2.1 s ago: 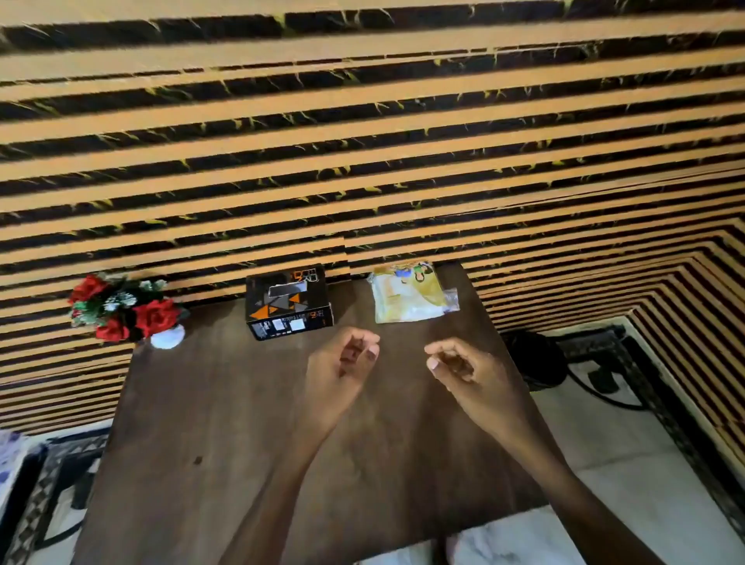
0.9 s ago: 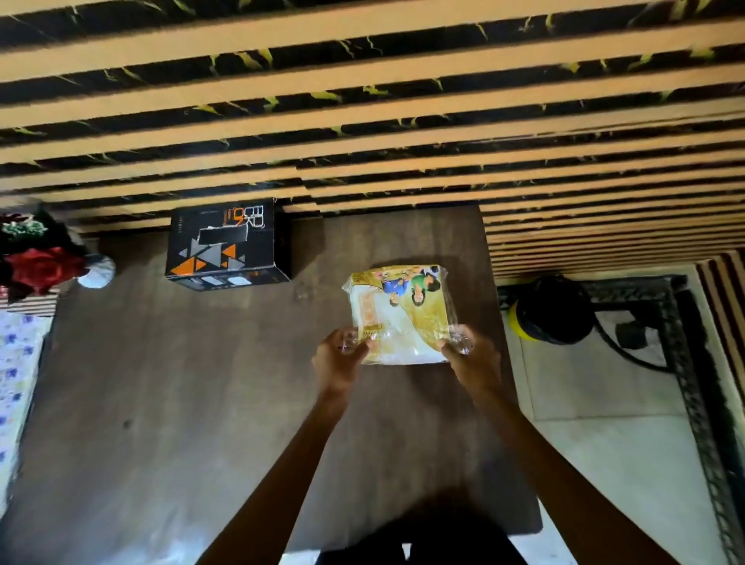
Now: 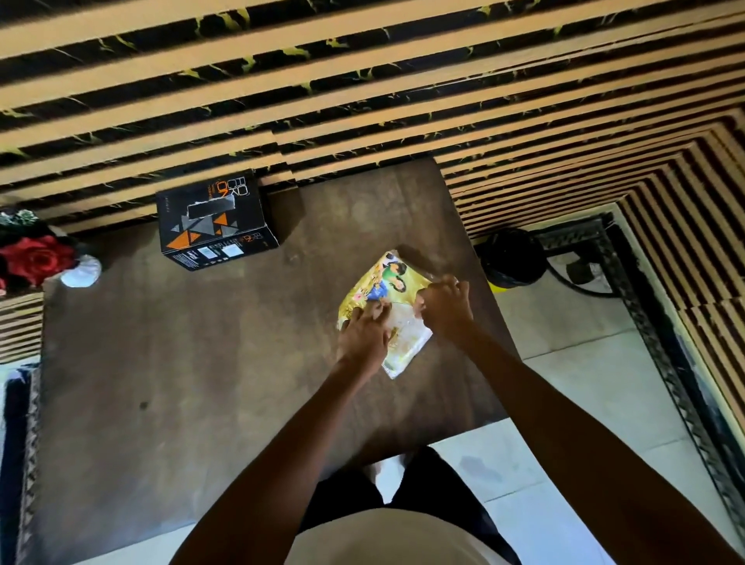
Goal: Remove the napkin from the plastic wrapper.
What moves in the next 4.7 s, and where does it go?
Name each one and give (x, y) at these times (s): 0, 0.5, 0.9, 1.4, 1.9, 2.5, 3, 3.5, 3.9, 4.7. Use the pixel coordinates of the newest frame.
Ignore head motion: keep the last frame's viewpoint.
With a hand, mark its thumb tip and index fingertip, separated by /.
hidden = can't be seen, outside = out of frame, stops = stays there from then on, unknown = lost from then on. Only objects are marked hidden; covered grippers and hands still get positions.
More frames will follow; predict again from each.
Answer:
clear and yellow plastic wrapper: (389, 298) (396, 298) (401, 306) (416, 307) (418, 307) (416, 301) (408, 307) (407, 306) (374, 297) (412, 271)
white napkins with orange border: (399, 323) (406, 322) (407, 323) (408, 315) (409, 314) (411, 308) (399, 315) (404, 311) (439, 287) (437, 357)
left hand: (388, 330)/(386, 302) (399, 337)/(395, 302) (402, 333)/(392, 297) (451, 349)/(441, 348) (459, 362)/(446, 359) (438, 340)/(438, 339) (420, 337)/(415, 335) (343, 310)/(352, 317) (327, 311)/(325, 314) (354, 305)/(353, 304)
right hand: (427, 319)/(423, 309) (417, 316)/(426, 310) (438, 318)/(438, 321) (473, 333)/(470, 332) (467, 332)/(475, 332) (448, 325)/(449, 320) (421, 310)/(431, 309) (416, 290)/(426, 293) (463, 270)/(476, 253) (456, 339)/(457, 319)

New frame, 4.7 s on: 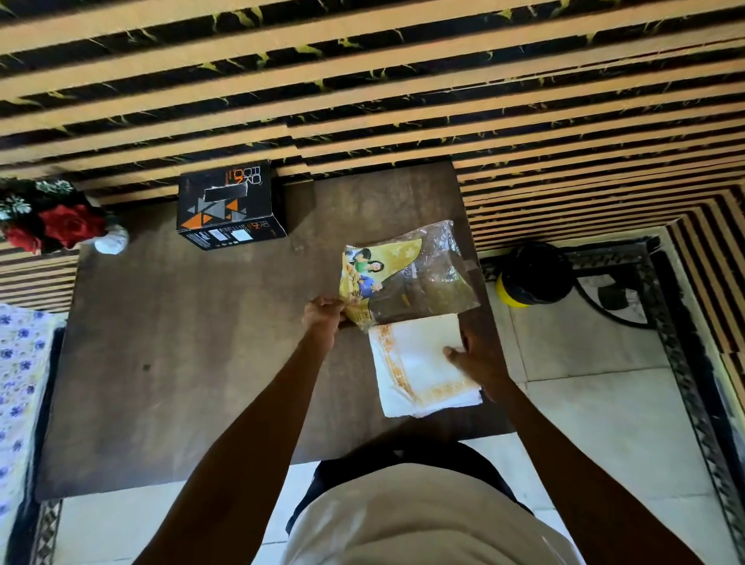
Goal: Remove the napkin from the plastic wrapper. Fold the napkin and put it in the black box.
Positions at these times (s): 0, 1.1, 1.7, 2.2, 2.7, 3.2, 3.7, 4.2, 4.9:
black box with orange triangles: (231, 205) (231, 205) (231, 205) (231, 205) (231, 205) (231, 205) (231, 205) (233, 206) (252, 333)
left hand: (345, 302)/(344, 301) (339, 303)/(321, 300) (341, 322)/(339, 316) (372, 356)/(372, 346) (387, 346)/(379, 336) (360, 318)/(364, 309) (246, 243)/(235, 236) (201, 213)/(189, 211) (215, 363)/(194, 347)
right hand: (442, 349)/(448, 330) (445, 327)/(450, 319) (394, 356)/(409, 341) (396, 369)/(414, 346) (419, 345)/(429, 334) (408, 313)/(407, 310) (309, 239)/(307, 236) (251, 201)/(268, 189) (291, 371)/(299, 330)

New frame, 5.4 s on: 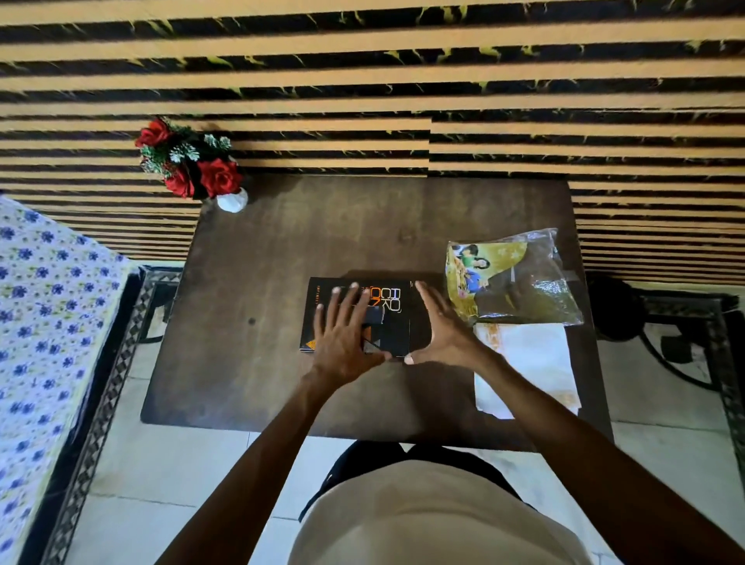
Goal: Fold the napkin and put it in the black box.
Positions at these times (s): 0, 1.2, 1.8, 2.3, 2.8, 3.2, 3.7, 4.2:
white napkins with orange border: (527, 367) (527, 367) (516, 368) (517, 377) (480, 373) (442, 354) (437, 347) (436, 347)
black box with orange triangles: (356, 317) (344, 313) stops
left hand: (392, 354)/(364, 289) (402, 336)/(408, 319) (404, 370)/(418, 302) (400, 373)/(414, 307) (401, 376)/(415, 299) (393, 374)/(408, 300) (404, 349)/(412, 297) (411, 312)/(411, 296)
right hand: (405, 363)/(419, 282) (433, 347)/(431, 332) (532, 367)/(584, 366) (533, 386)/(531, 380) (514, 392)/(510, 373) (471, 359)/(466, 362) (522, 364)/(526, 351) (461, 343)/(458, 361)

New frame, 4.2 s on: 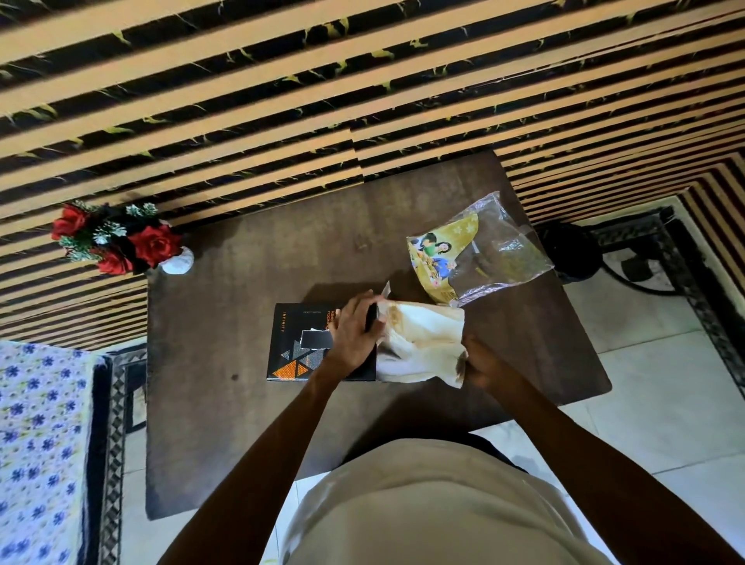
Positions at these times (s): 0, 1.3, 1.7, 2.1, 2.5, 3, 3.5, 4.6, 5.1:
white napkins with orange border: (421, 343) (408, 345) (402, 349) (385, 340) hidden hidden hidden (324, 334) (311, 233)
black box with orange triangles: (322, 341) (320, 340) (319, 343) (319, 341) (319, 341) (320, 341) (322, 339) (323, 337) (313, 240)
left hand: (386, 319)/(382, 303) (386, 361)/(381, 312) (353, 400)/(340, 317) (357, 393)/(340, 311) (357, 392)/(341, 310) (355, 391)/(341, 310) (386, 378)/(376, 318) (295, 318)/(281, 326) (277, 227)/(271, 230)
right hand: (442, 332)/(445, 350) (413, 351)/(416, 337) (400, 356)/(404, 339) (360, 356)/(369, 333) (347, 352)/(357, 335) (365, 348)/(358, 346) (409, 346)/(398, 327) (365, 315)/(374, 309) (329, 216)/(350, 216)

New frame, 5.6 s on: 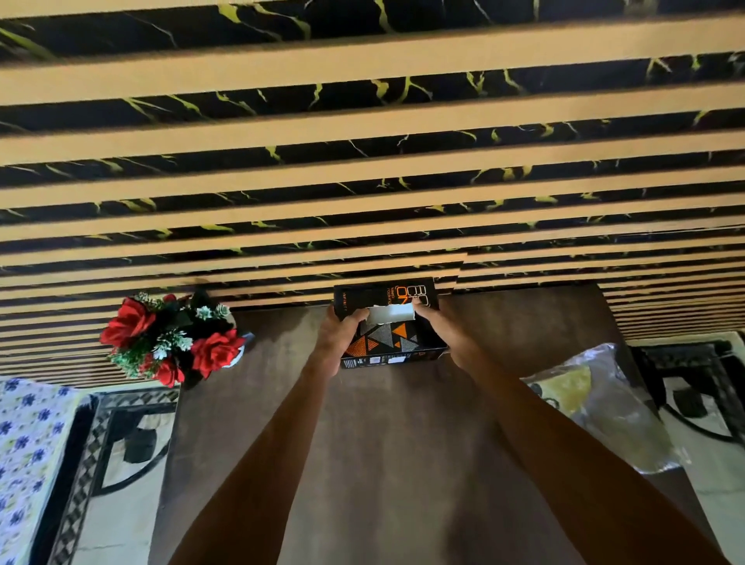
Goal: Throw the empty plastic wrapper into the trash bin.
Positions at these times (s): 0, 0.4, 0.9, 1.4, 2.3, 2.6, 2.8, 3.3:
clear and yellow plastic wrapper: (603, 408) (603, 408) (599, 425) (668, 476) outside outside (696, 382) (618, 372)
left hand: (366, 309)/(357, 307) (398, 324)/(386, 309) (600, 464)/(546, 404) (702, 523)/(669, 468) outside outside (687, 383)/(679, 378) (625, 380)/(620, 378)
right hand: (411, 299)/(416, 301) (460, 336)/(461, 328) (600, 458)/(645, 426) (684, 485)/(685, 437) outside outside (704, 389)/(706, 385) (628, 389)/(617, 378)

